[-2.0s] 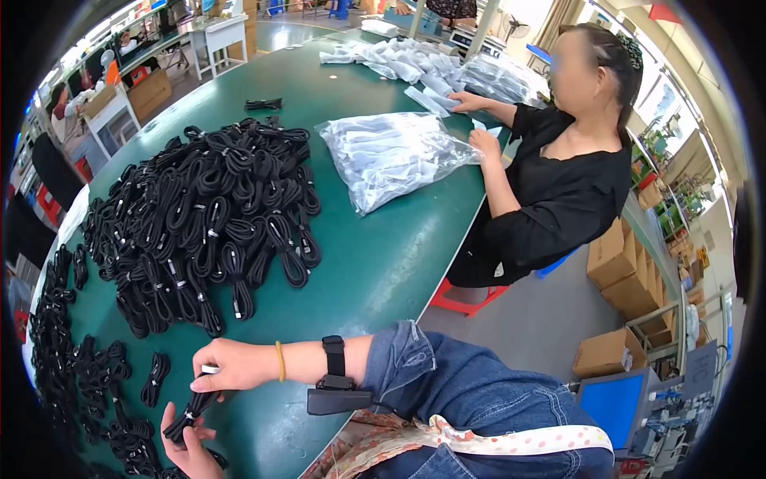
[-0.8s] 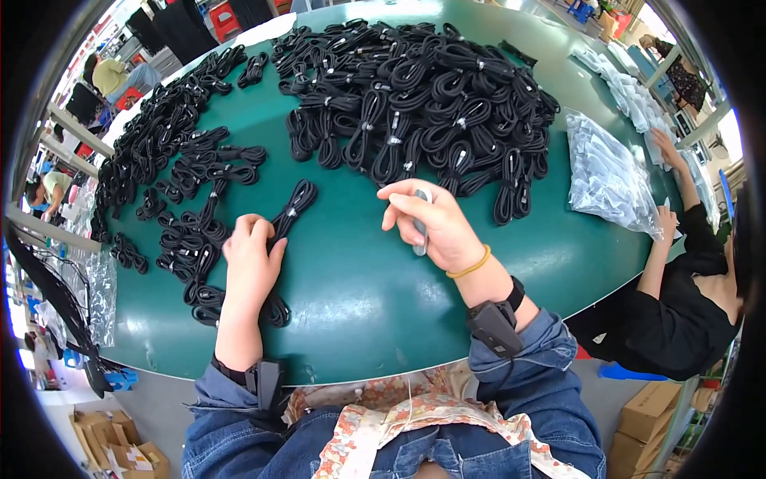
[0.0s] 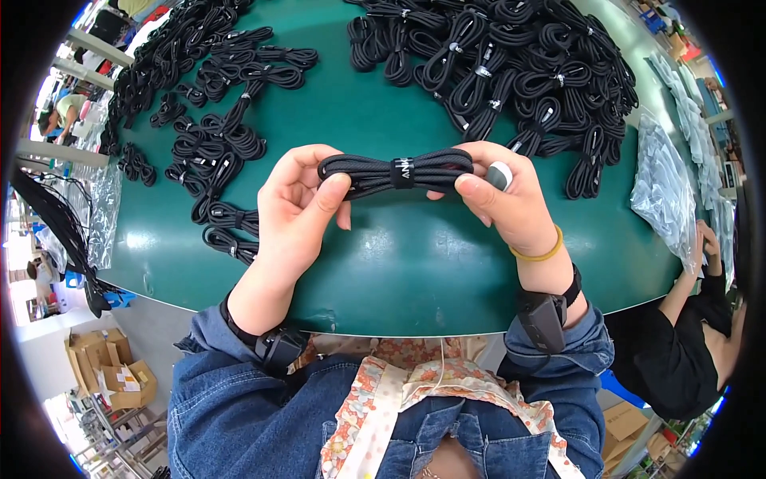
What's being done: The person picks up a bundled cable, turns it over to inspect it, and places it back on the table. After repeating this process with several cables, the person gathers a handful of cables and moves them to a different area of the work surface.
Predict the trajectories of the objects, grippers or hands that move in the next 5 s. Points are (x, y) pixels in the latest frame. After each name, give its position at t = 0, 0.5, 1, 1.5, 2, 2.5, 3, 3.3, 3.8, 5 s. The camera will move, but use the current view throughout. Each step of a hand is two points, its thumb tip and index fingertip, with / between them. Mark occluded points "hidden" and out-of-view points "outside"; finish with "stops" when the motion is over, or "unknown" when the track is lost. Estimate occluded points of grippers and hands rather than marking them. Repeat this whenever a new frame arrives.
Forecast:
bundled black cable: (400, 172) (400, 166) (449, 142) hidden hidden hidden hidden hidden hidden hidden
bundled black cable: (243, 104) (243, 104) (243, 104) (243, 104) (364, 146) (405, 165) (395, 167) (405, 164) (411, 217) hidden
bundled black cable: hidden hidden hidden hidden (261, 142) (261, 142) (261, 142) (261, 142) (255, 132) (382, 182)
left hand: (344, 184)/(340, 159) (324, 160)/(353, 157) (283, 151)/(252, 126) (268, 152)/(242, 138) (283, 145)/(308, 147) (372, 193)/(365, 143) (362, 195)/(363, 170) (373, 197)/(373, 173) (281, 144)/(264, 131) (353, 191)/(336, 142)
right hand: (458, 182)/(437, 151) (460, 164)/(442, 151) (512, 134)/(485, 126) (543, 121)/(509, 95) (469, 146)/(445, 132) (461, 164)/(451, 130) (454, 162)/(439, 154) (466, 150)/(449, 151) (445, 189)/(442, 196) (439, 199)/(428, 143)

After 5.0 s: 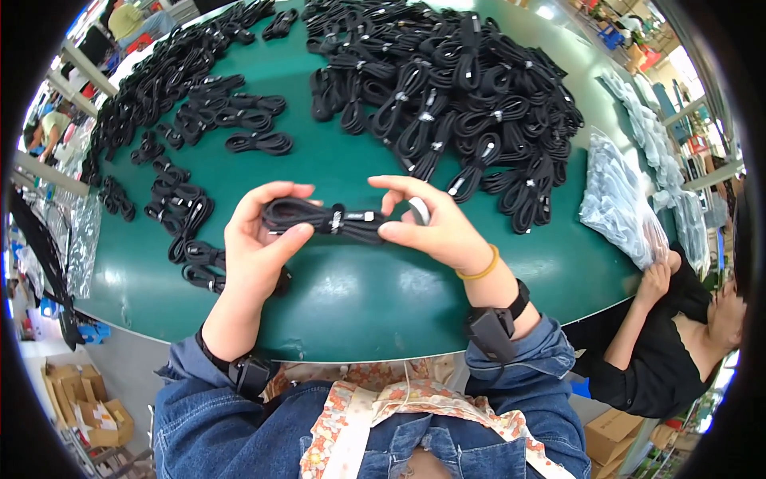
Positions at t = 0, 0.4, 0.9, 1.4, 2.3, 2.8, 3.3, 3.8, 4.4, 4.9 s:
bundled black cable: (280, 279) (280, 279) (280, 279) (280, 279) (280, 279) (262, 250) (321, 198) (331, 206) (348, 217) (346, 205)
bundled black cable: (333, 220) (333, 214) (342, 226) (337, 212) (362, 255) hidden hidden hidden hidden hidden
left hand: (310, 230)/(296, 187) (316, 228)/(302, 183) (325, 234)/(311, 194) (326, 224)/(310, 180) (270, 198)/(255, 178) (268, 228)/(248, 205) (292, 208)/(269, 179) (292, 219)/(274, 186) (310, 231)/(308, 189) (316, 232)/(301, 192)
right hand: (386, 233)/(375, 185) (391, 232)/(382, 195) (404, 203)/(386, 219) (400, 198)/(382, 190) (411, 212)/(394, 214) (483, 156)/(460, 128) (392, 223)/(382, 174) (395, 210)/(384, 189) (412, 189)/(406, 213) (405, 185)/(391, 189)

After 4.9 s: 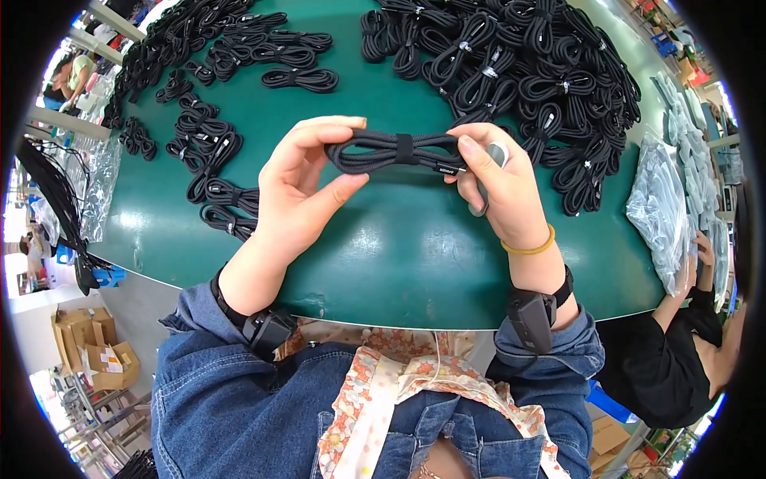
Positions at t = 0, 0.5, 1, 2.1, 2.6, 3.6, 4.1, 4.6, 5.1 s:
bundled black cable: (402, 150) (396, 151) (402, 188) hidden hidden hidden hidden hidden hidden
bundled black cable: (300, 79) (300, 79) (300, 79) (309, 122) (401, 145) (415, 149) (413, 155) (399, 152) (401, 160)
left hand: (362, 177)/(351, 128) (354, 160)/(352, 127) (362, 176)/(362, 139) (332, 142)/(327, 102) (324, 152)/(362, 115) (376, 168)/(381, 135) (379, 179)/(372, 123) (370, 163)/(356, 113) (374, 166)/(364, 117)
right hand: (467, 140)/(450, 142) (462, 158)/(460, 122) (444, 215)/(430, 163) (500, 134)/(476, 110) (456, 169)/(455, 116) (479, 144)/(460, 123) (472, 149)/(448, 129) (458, 174)/(452, 132) (461, 156)/(446, 146)

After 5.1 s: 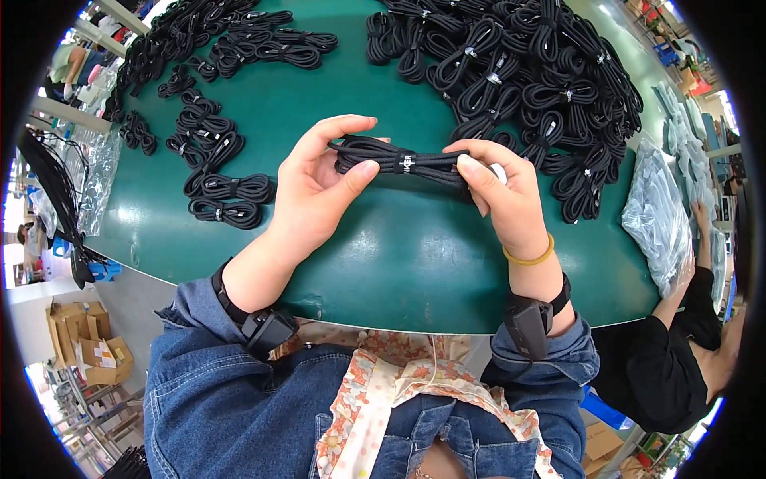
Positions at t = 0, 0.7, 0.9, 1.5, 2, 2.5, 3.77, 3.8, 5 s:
bundled black cable: (403, 163) (408, 171) (434, 148) hidden hidden hidden hidden hidden hidden
bundled black cable: (237, 188) (237, 188) (237, 188) (246, 189) (238, 164) (250, 126) (346, 185) (345, 185) (363, 171)
left hand: (375, 168)/(367, 120) (375, 170)/(380, 133) (367, 160)/(368, 127) (249, 216)/(274, 165) (244, 188)/(252, 156) (223, 135)/(209, 113) (325, 174)/(319, 153) (323, 173)/(318, 153) (326, 161)/(329, 150)
right hand: (463, 161)/(447, 150) (459, 166)/(451, 165) (493, 145)/(476, 140) (531, 125)/(509, 115) (426, 173)/(427, 181) (401, 156)/(401, 180) (383, 229)/(382, 200) (380, 231)/(379, 203) (390, 205)/(392, 187)

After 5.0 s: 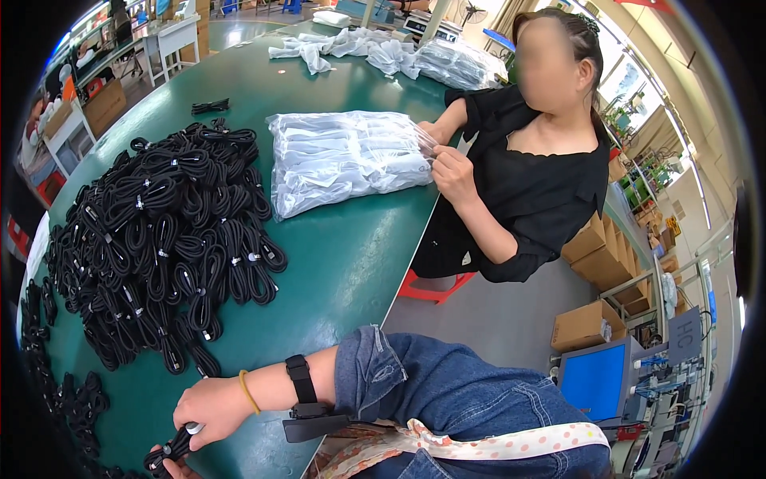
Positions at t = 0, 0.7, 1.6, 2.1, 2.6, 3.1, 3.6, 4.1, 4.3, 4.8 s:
left hand: (163, 457)/(160, 446) (167, 460)/(163, 448) (175, 460)/(161, 447) (176, 458)/(160, 446) (179, 460)/(161, 446) (172, 456)/(155, 441) (176, 458)/(159, 443) (180, 457)/(164, 443) (182, 462)/(170, 451) (187, 453)/(174, 442)

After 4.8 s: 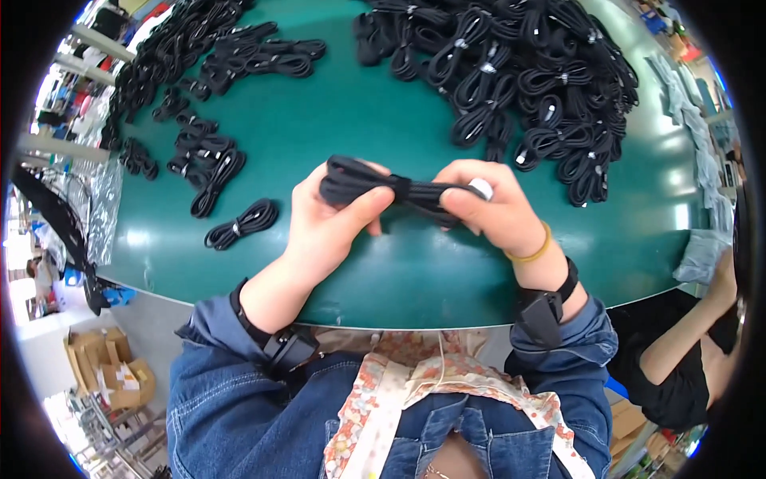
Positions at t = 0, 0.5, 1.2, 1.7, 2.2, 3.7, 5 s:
bundled black cable: (397, 190) (403, 188) (399, 177) (391, 178) (389, 174) hidden hidden
bundled black cable: (241, 224) (241, 224) (241, 224) (241, 224) (241, 224) (249, 208) (355, 176)
left hand: (383, 198)/(379, 176) (389, 197)/(388, 178) (390, 200)/(376, 145) (374, 188)/(370, 138) (393, 205)/(359, 142) (255, 232)/(242, 199) (325, 177)/(325, 155)
right hand: (442, 200)/(434, 201) (457, 177)/(437, 201) (466, 156)/(442, 150) (451, 178)/(441, 136) (465, 163)/(430, 181) (392, 150)/(406, 172) (386, 204)/(395, 182)

